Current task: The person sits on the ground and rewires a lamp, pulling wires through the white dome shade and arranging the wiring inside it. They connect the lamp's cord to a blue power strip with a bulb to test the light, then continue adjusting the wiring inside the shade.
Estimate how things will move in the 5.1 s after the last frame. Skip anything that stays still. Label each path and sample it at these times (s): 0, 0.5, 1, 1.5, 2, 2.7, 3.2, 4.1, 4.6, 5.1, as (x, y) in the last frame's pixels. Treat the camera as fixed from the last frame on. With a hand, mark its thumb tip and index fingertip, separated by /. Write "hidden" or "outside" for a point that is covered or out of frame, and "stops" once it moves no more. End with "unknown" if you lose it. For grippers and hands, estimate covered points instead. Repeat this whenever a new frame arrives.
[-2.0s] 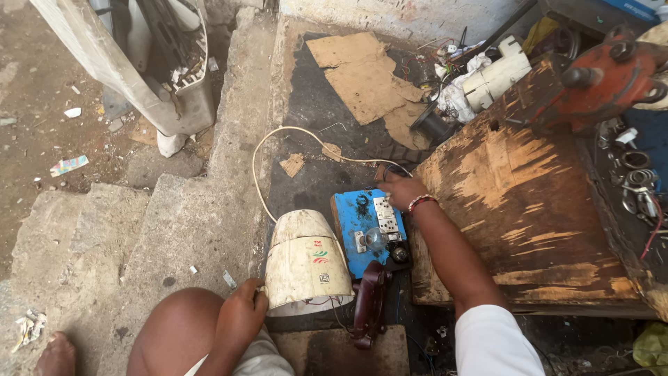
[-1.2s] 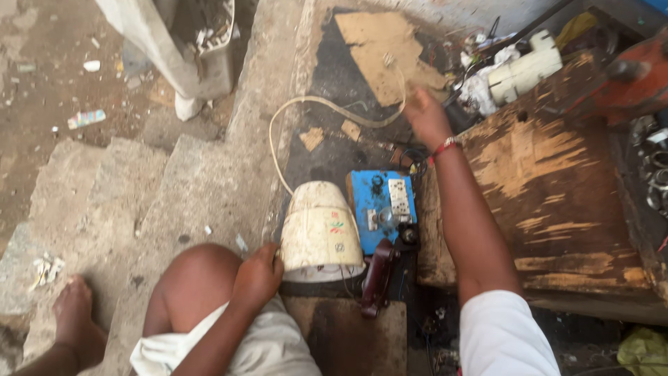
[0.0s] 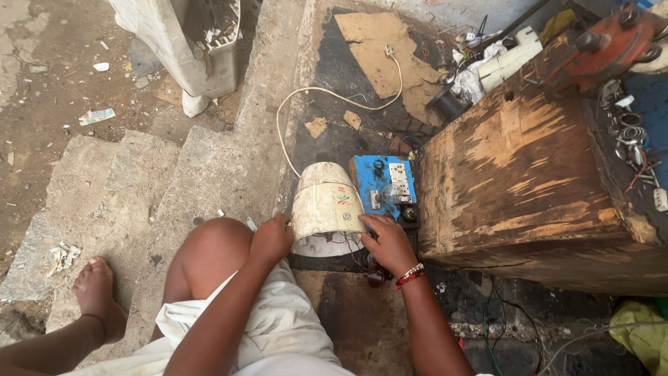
white plastic dome housing: (328, 208) (327, 207) (329, 209) (331, 207) (331, 207) (333, 222) (337, 230) (331, 226) (329, 220) (329, 219)
maroon plastic base cover: (376, 272) (376, 272) (376, 272) (380, 242) (381, 240) (385, 235) (393, 244) (390, 254) (386, 259) (381, 257)
left hand: (290, 225)/(287, 220) (297, 248)/(288, 218) (301, 240)/(287, 215) (306, 239)/(292, 207) (302, 238)/(295, 206) (307, 225)/(306, 197) (309, 203)/(304, 197) (303, 199)/(300, 204) (307, 190)/(298, 197) (235, 202)/(222, 193)
right hand: (360, 234)/(362, 216) (354, 238)/(358, 212) (398, 247)/(409, 226) (358, 264)/(392, 239) (366, 264)/(394, 237) (388, 249)/(397, 229) (403, 240)/(411, 223) (396, 238)/(408, 225) (394, 240)/(407, 228) (382, 233)/(399, 224)

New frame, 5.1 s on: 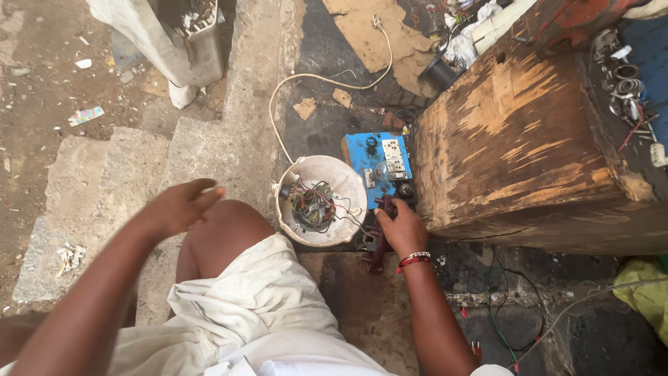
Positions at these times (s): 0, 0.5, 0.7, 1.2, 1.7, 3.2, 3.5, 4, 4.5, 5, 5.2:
maroon plastic base cover: (378, 235) (372, 245) (380, 219) stops
left hand: (223, 191)/(211, 183) (122, 236)/(115, 228) (124, 260)/(117, 245) (125, 274)/(120, 256) (135, 272)/(127, 260) (313, 218)/(316, 209) (310, 225)/(308, 222) (306, 214)/(307, 214) stops
right hand: (377, 211)/(394, 200) (377, 206)/(379, 195) (339, 243)/(334, 226) (318, 264)/(319, 237) (324, 248)/(323, 234) (315, 222)/(325, 228) (318, 224)/(325, 229) stops

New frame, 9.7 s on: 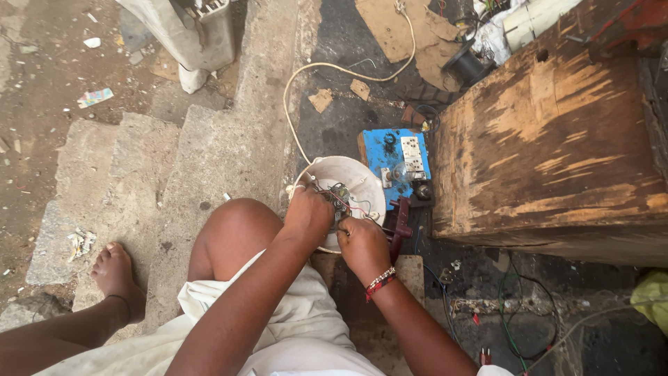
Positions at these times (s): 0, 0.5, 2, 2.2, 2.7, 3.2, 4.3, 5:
right hand: (339, 232)/(343, 231) (344, 234)/(347, 237) (349, 176)/(348, 179) (345, 176)/(345, 179) (342, 178)/(335, 179) (344, 177)/(337, 179) (345, 181)/(332, 180) (345, 180)/(342, 182)

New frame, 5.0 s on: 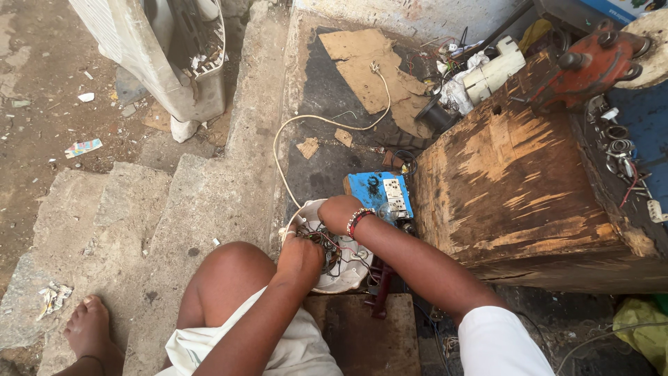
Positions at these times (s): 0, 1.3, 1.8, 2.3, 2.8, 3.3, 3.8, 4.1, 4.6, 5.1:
right hand: (334, 220)/(330, 223) (327, 222)/(326, 222) (320, 225)/(317, 221) (321, 215)/(319, 210) (330, 264)/(328, 262) (327, 269)/(333, 269) (344, 224)/(344, 219) (353, 236)/(354, 231) (353, 239)/(354, 234) (331, 260)/(331, 255)

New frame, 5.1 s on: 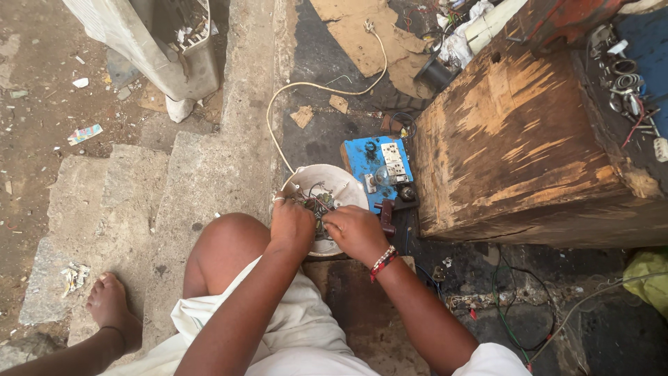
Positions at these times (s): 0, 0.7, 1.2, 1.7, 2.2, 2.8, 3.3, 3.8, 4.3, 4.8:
right hand: (326, 225)/(325, 220) (322, 235)/(328, 233) (325, 233)/(327, 232) (324, 233)/(326, 232) (320, 229)/(325, 229) (319, 234)/(326, 226) (324, 231)/(324, 226) (324, 231)/(326, 231) (317, 230)/(322, 227) (320, 231)/(322, 226)

